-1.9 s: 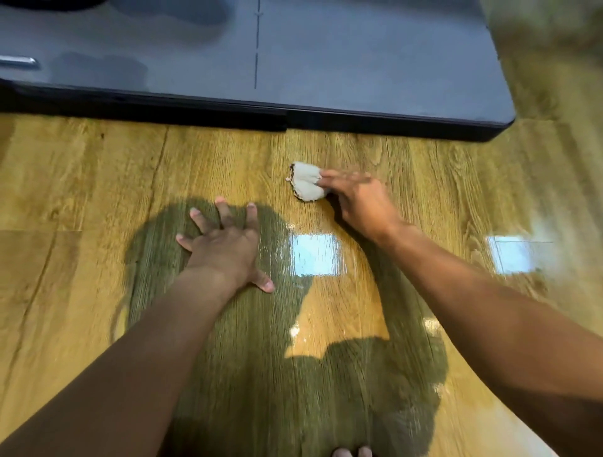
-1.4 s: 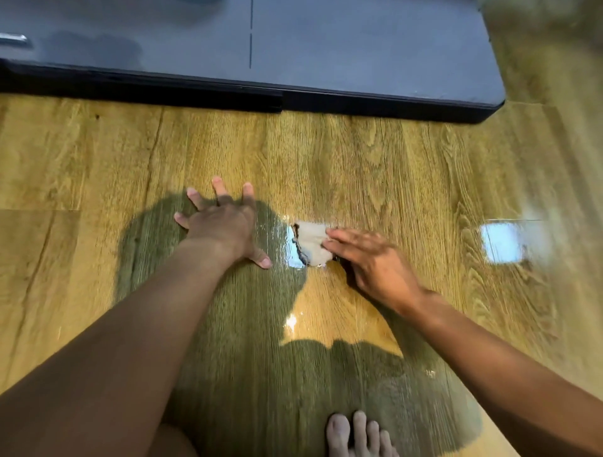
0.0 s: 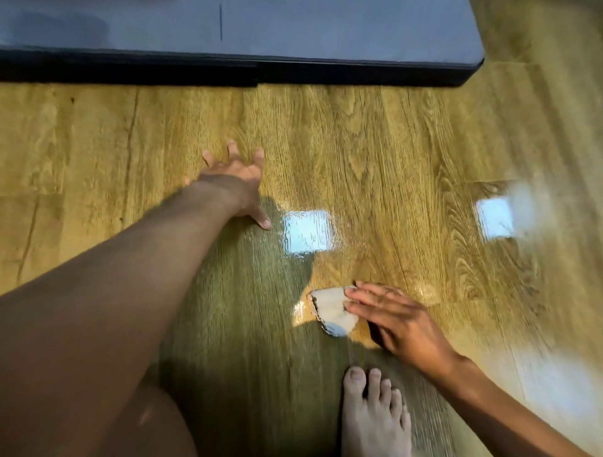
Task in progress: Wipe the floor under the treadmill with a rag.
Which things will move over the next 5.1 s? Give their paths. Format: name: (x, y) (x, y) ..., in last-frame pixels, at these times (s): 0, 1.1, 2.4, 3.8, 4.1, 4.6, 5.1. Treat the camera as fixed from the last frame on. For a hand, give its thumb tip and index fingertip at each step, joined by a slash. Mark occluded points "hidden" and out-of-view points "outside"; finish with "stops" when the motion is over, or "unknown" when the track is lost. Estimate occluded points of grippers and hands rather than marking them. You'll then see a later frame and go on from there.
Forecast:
small white rag: (334, 310) (317, 103) (346, 232) (364, 170) (355, 153) (373, 148) (395, 258)
left hand: (269, 227)/(260, 144) (270, 224)/(260, 140) (269, 227)/(266, 146) (317, 229)/(320, 151) (314, 231)/(318, 151) stops
right hand: (369, 304)/(344, 289) (338, 105)/(327, 98) (379, 233)/(360, 219) (390, 171)/(377, 157) (381, 171)/(369, 157) (399, 169)/(388, 154) (426, 267)/(408, 253)

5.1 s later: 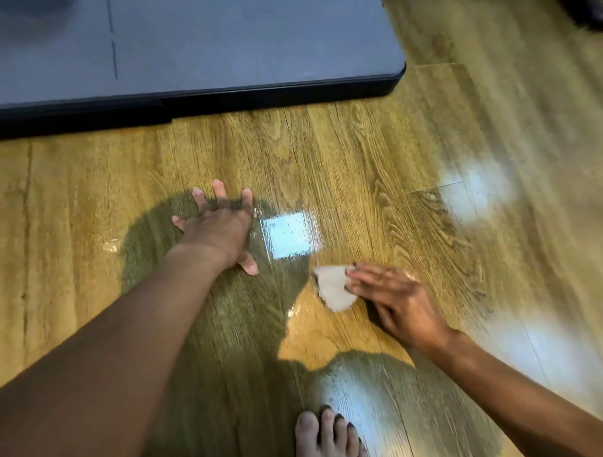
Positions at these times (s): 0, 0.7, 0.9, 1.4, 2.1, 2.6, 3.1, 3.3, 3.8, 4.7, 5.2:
small white rag: (335, 287) (349, 281) (356, 309) (333, 205) (328, 154) (346, 182) (371, 266) (369, 237) (376, 269) (365, 119) (371, 150)
left hand: (253, 273)/(248, 187) (252, 272)/(246, 184) (252, 272)/(246, 185) (249, 274)/(245, 186) (251, 273)/(245, 186) (250, 274)/(246, 186) (252, 271)/(250, 182) (269, 262)/(273, 184) (294, 244)/(293, 165) stops
right hand: (367, 293)/(348, 281) (384, 290)/(364, 277) (390, 320)/(373, 311) (366, 219)/(348, 206) (353, 151)/(342, 141) (374, 188)/(361, 176) (398, 270)/(385, 255) (399, 271)/(387, 255) (408, 295)/(392, 277) (388, 126)/(377, 118) (398, 161)/(387, 149)

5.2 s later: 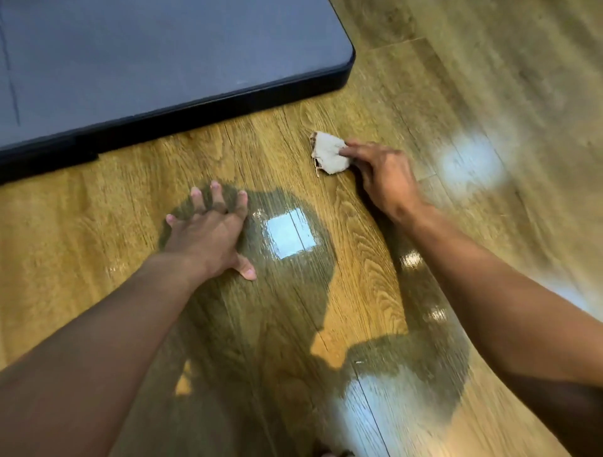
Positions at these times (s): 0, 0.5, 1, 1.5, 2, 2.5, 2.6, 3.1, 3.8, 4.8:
small white rag: (330, 153) (362, 230) (381, 229) (354, 129) (384, 183) (432, 271) (441, 264) (413, 209) (388, 186) (357, 170)
left hand: (254, 277)/(242, 187) (253, 276)/(244, 187) (251, 274)/(240, 185) (252, 273)/(241, 187) (254, 275)/(242, 187) (252, 274)/(241, 186) (252, 275)/(241, 187) (251, 274)/(242, 186) (244, 275)/(238, 189) (240, 275)/(240, 192)
right hand: (359, 162)/(345, 151) (399, 251)/(382, 238) (416, 253)/(400, 233) (383, 134)/(364, 123) (416, 199)/(402, 183) (459, 280)/(449, 263) (498, 261)/(489, 240) (417, 242)/(412, 219) (397, 207)/(384, 186) (364, 190)/(349, 170)

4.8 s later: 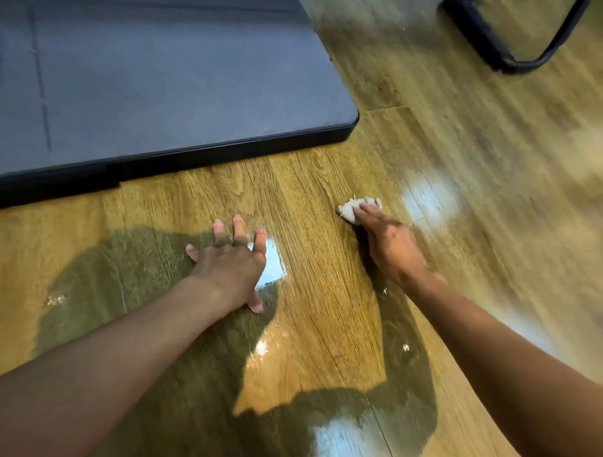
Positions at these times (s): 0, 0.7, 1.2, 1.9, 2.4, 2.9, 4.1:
small white rag: (360, 210) (366, 257) (351, 270) (312, 232) (279, 194) (298, 267) (267, 323)
left hand: (259, 305)/(261, 225) (203, 328)/(230, 238) (185, 336)/(193, 235) (184, 332)/(193, 235) (183, 333)/(193, 235) (184, 336)/(196, 236) (152, 374)/(152, 272)
right hand: (368, 228)/(354, 210) (382, 297)/(369, 270) (361, 299)/(349, 270) (324, 251)/(306, 222) (292, 212)/(276, 194) (313, 284)/(290, 263) (288, 376)/(261, 343)

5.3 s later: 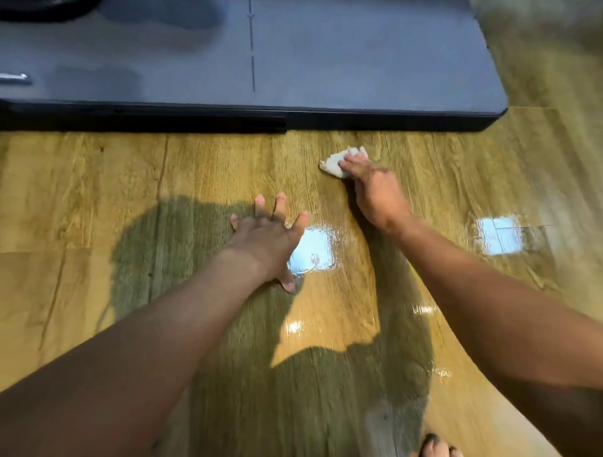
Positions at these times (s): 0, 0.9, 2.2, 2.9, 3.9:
small white rag: (344, 163) (329, 185) (282, 351) (259, 279) (238, 189)
left hand: (294, 285)/(306, 207) (291, 284)/(304, 206) (214, 281)/(193, 198) (204, 289)/(195, 204) (206, 287)/(191, 198)
right hand: (362, 174)/(345, 156) (349, 201)/(329, 183) (312, 340)/(280, 333) (290, 302)/(253, 283) (270, 209)/(240, 189)

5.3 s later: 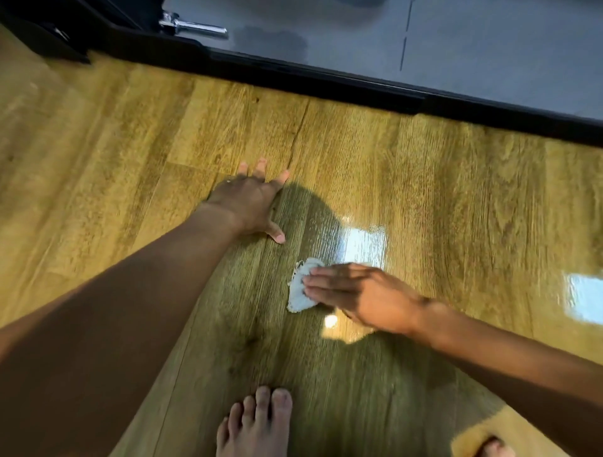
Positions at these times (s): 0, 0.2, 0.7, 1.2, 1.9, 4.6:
small white rag: (306, 284) (315, 241) (297, 237) (285, 230) (291, 164) (236, 248)
left hand: (285, 242)/(287, 167) (268, 238)/(268, 165) (241, 247)/(242, 171) (244, 246)/(245, 170) (244, 245)/(244, 168) (197, 253)/(207, 171)
right hand: (333, 319)/(308, 294) (331, 271)/(314, 247) (316, 270)/(293, 252) (312, 251)/(283, 233) (315, 165)/(295, 152) (255, 252)/(232, 249)

